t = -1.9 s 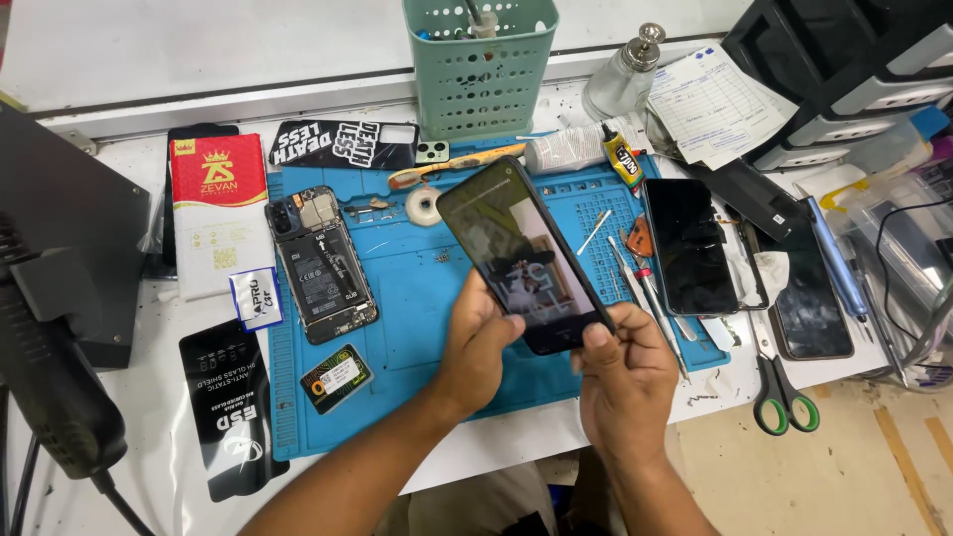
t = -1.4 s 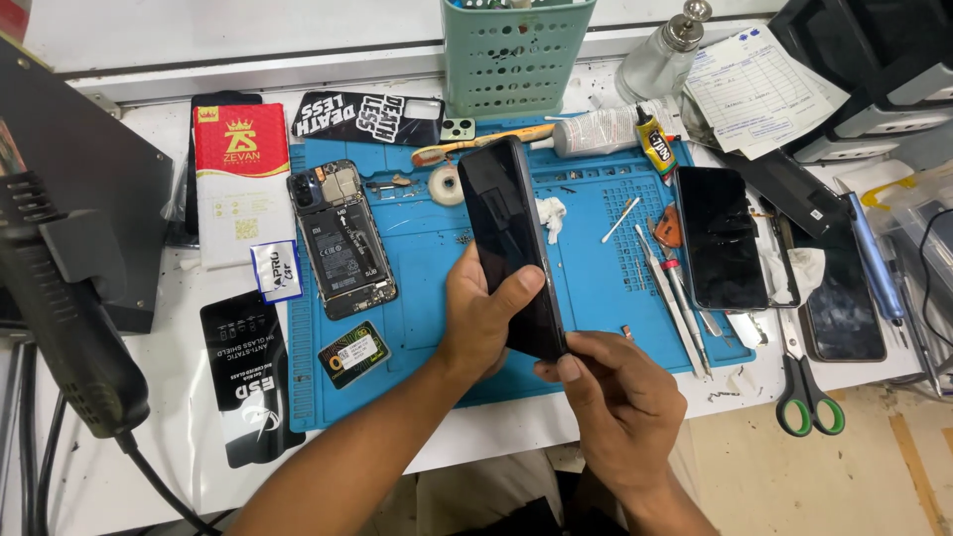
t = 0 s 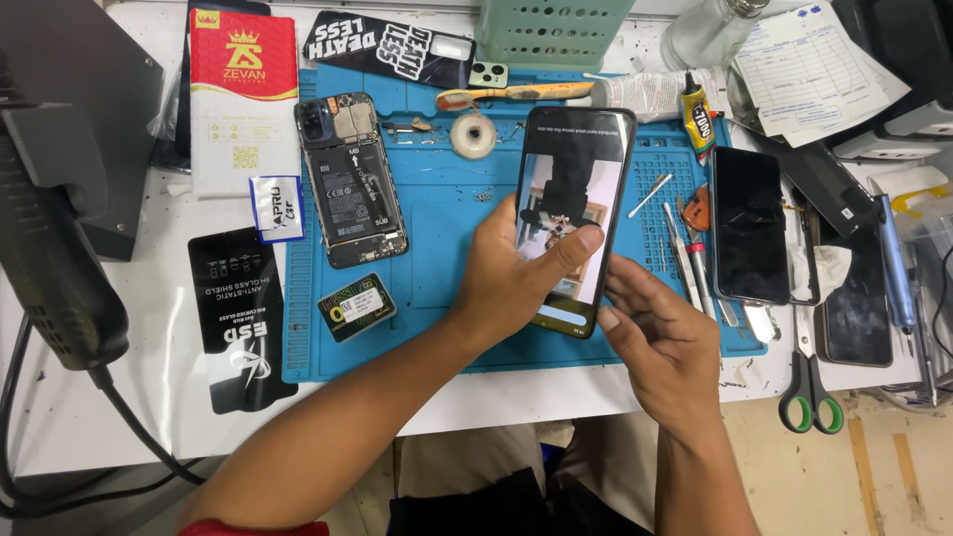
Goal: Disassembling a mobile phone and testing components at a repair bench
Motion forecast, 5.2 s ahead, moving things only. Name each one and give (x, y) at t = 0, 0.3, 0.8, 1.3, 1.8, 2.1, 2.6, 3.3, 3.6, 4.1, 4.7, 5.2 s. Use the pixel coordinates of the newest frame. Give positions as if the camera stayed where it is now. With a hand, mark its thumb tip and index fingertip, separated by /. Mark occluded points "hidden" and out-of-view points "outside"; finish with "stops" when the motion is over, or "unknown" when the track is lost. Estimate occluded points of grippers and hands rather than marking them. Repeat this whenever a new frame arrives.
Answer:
black smartphone with working screen: (572, 219) (571, 211) (573, 211) (569, 219) (573, 221) (577, 226) (600, 249) (614, 276) (615, 287) (602, 313) (597, 326) (595, 348)
left hand: (590, 237)/(573, 211) (588, 227)/(560, 202) (592, 235)/(565, 199) (594, 237)/(573, 189) (598, 244)/(573, 191) (600, 246)/(579, 204) (611, 274)/(600, 234) (623, 297)/(620, 265) (625, 311)/(618, 275) (615, 355)/(603, 313) (605, 367)/(600, 322) (601, 389)/(604, 348)
right hand: (605, 313)/(616, 260) (607, 302)/(620, 246) (606, 307)/(621, 253) (605, 311)/(621, 257) (613, 305)/(625, 258) (615, 314)/(630, 260) (624, 306)/(662, 229) (689, 238)/(697, 175) (715, 235)/(713, 201) (713, 287)/(690, 252) (705, 323)/(679, 268) (701, 338)/(681, 284)

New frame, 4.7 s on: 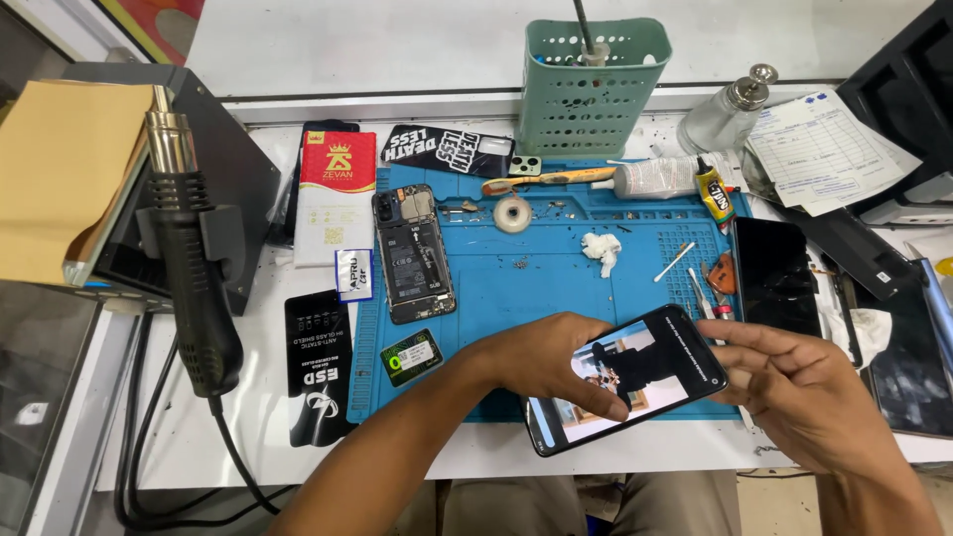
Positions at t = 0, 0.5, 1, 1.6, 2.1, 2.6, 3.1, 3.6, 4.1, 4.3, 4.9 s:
black smartphone with working screen: (624, 380) (620, 399) (609, 432) (606, 475) (599, 505) (588, 520) (644, 366) (590, 262) (610, 270) (612, 269) (625, 272)
left hand: (623, 412)/(624, 375) (621, 433)/(629, 399) (609, 462)/(635, 411) (601, 498)/(609, 474) (587, 526)/(598, 507) (578, 533)/(584, 520) (609, 278)/(591, 247) (624, 337)/(569, 257) (665, 350)/(590, 248) (665, 355)/(585, 245) (649, 362)/(589, 238)
right hand: (734, 382)/(704, 329) (724, 394)/(701, 342) (721, 413)/(680, 375) (704, 442)/(679, 430) (717, 504)/(656, 456) (687, 526)/(645, 500) (713, 430)/(699, 367) (629, 378)/(627, 317) (658, 370)/(655, 317) (656, 371)/(650, 320) (644, 358)/(646, 299)

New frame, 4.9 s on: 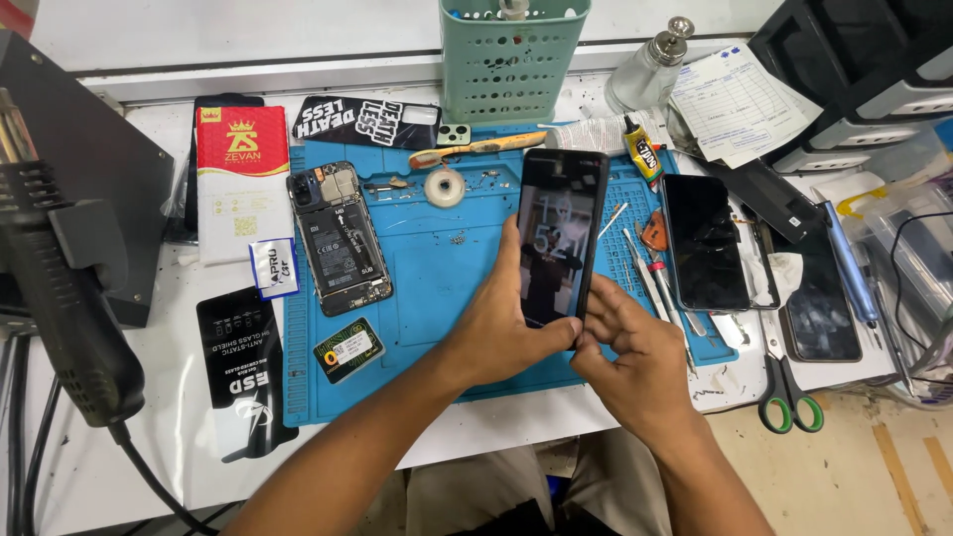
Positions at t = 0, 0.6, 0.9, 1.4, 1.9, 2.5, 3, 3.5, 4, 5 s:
black smartphone with working screen: (558, 243) (576, 258) (576, 259) (586, 268) (592, 275) (604, 284) (606, 291) (613, 281) (337, 192) (328, 197)
silver-framed Vivo phone body: (704, 243) (704, 243) (704, 243) (704, 243) (704, 243) (704, 243) (704, 243) (704, 243) (704, 243) (748, 239)
left hand: (587, 332)/(521, 210) (610, 349)/(548, 213) (612, 351)/(544, 217) (598, 357)/(560, 225) (594, 365)/(575, 239) (594, 372)/(577, 243) (595, 380)/(566, 243) (592, 380)/(565, 233) (375, 266)/(294, 173) (349, 261)/(283, 199)
right hand: (584, 328)/(582, 268) (601, 311)/(601, 269) (609, 305)/(605, 277) (618, 296)/(631, 248) (620, 300)/(624, 252) (646, 281)/(659, 222) (665, 266)/(663, 212) (693, 247)/(688, 204) (670, 280)/(663, 234) (659, 235)/(731, 252)

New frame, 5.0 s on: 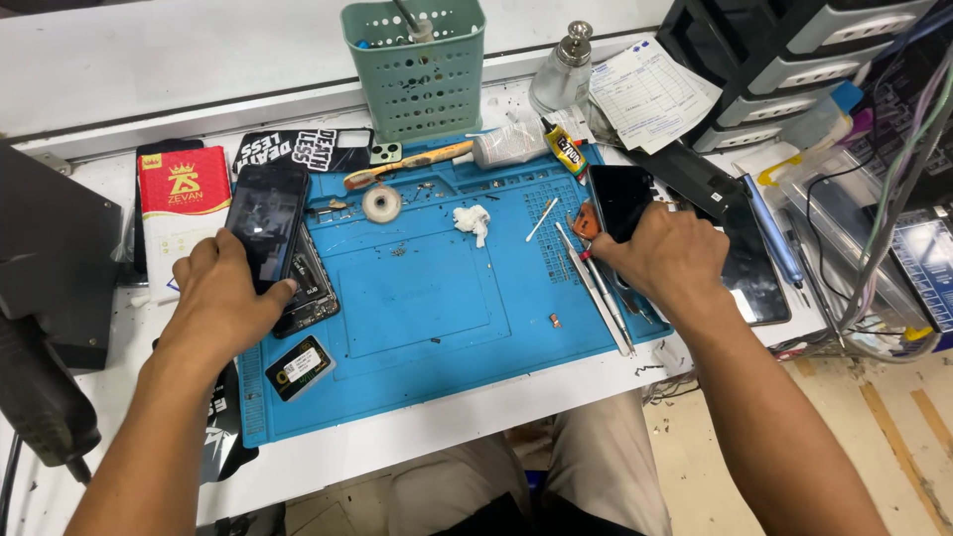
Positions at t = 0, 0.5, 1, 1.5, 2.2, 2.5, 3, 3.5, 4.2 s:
silver-framed Vivo phone body: (628, 216) (607, 270) (557, 277) (444, 252) (406, 261) (424, 262) (430, 261) (410, 264) (414, 261)
phone back cover, iridescent outside and dark gray inside: hidden (611, 284) (574, 290) (480, 257) (470, 259) (478, 256) (492, 254) (485, 253) (497, 247)
left hand: (291, 281)/(223, 231) (512, 303)/(504, 216) (560, 294)/(557, 231) (447, 223)/(513, 194) (423, 208)/(505, 199) (483, 249)/(500, 226) (498, 283)/(496, 202) (481, 292)/(488, 256) (478, 269)/(480, 224)
right hand: (581, 222)/(655, 230) (618, 259)/(608, 285) (600, 254)/(553, 294) (544, 282)/(470, 265) (475, 288)/(492, 229) (483, 289)/(486, 241) (507, 287)/(495, 229) (500, 294)/(486, 222) (527, 279)/(514, 217)

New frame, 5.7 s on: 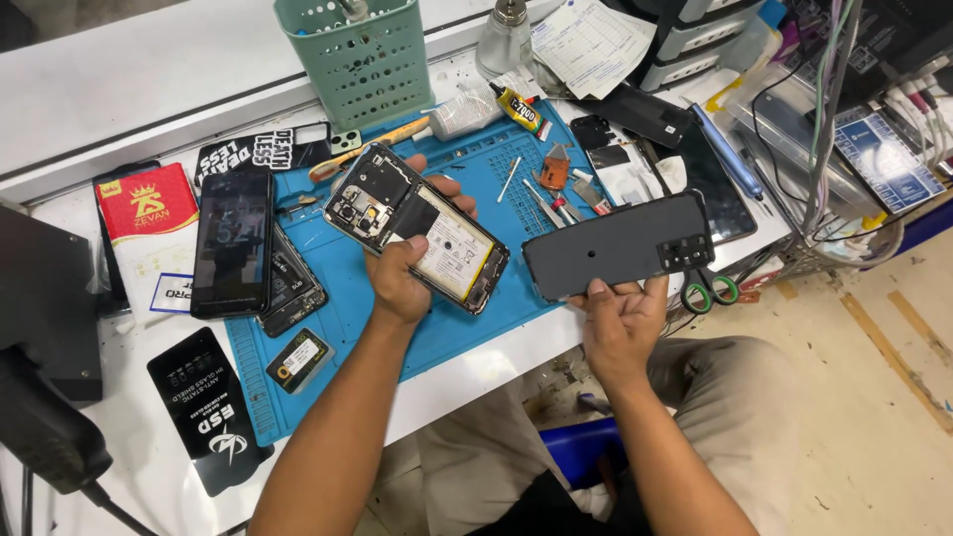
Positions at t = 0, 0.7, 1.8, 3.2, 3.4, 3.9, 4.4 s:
silver-framed Vivo phone body: (417, 229) (422, 231) (437, 243) (448, 248) (449, 247) (460, 250) (459, 241)
phone back cover, iridescent outside and dark gray inside: (618, 246) (610, 238) (592, 142) stops
left hand: (428, 243)/(421, 159) (424, 224)/(422, 168) (430, 224)/(460, 183) (433, 249)/(483, 188) (436, 249)/(483, 189) (450, 250)/(488, 192) (465, 274)/(426, 162)
right hand: (601, 287)/(633, 266) (640, 273)/(653, 240) (718, 187)/(704, 171) (474, 322)/(495, 240) (469, 329)/(496, 239) (448, 348)/(511, 235) (516, 284)/(464, 208)

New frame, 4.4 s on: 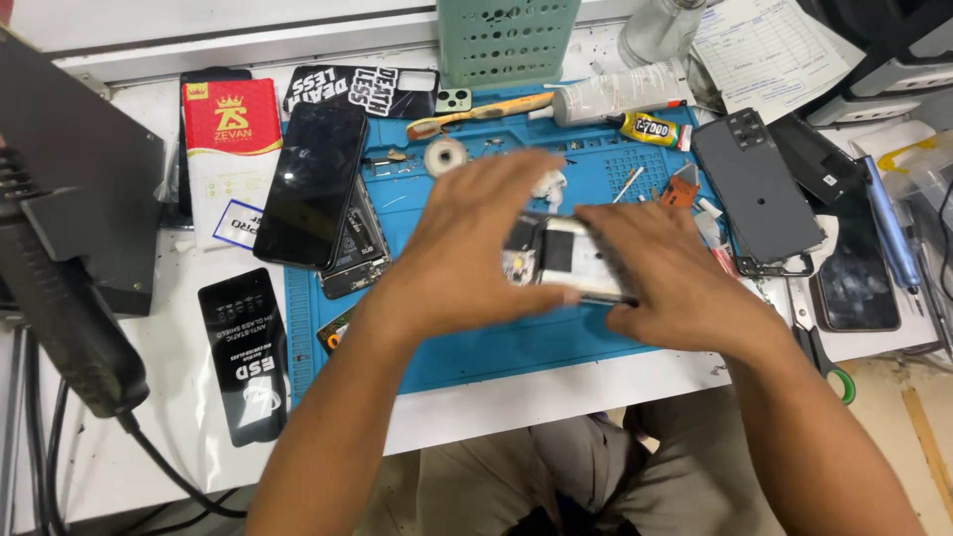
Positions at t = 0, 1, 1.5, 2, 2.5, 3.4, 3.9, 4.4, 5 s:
silver-framed Vivo phone body: (566, 259) (532, 278) (546, 295) (560, 296) stops
precision screwdriver with red cap: (693, 273) (693, 273) (691, 273) (689, 273) (687, 273) (767, 204) (703, 225) stops
tiny copper-colored phone component: hidden (632, 303) (616, 254) (600, 206) (586, 160) stops
left hand: (568, 303)/(561, 161) (545, 331)/(522, 243) (550, 346)/(541, 259) (555, 342)/(558, 259) (565, 346)/(560, 262) (564, 345)/(553, 274) (597, 338)/(612, 266) stops
right hand: (612, 321)/(577, 219) (631, 316)/(636, 301) (646, 235)/(647, 230) (589, 166)/(597, 160) (709, 257)/(710, 248) (771, 224)/(781, 226) (695, 237)/(742, 170) (686, 248)/(736, 193) (685, 249)/(735, 196)

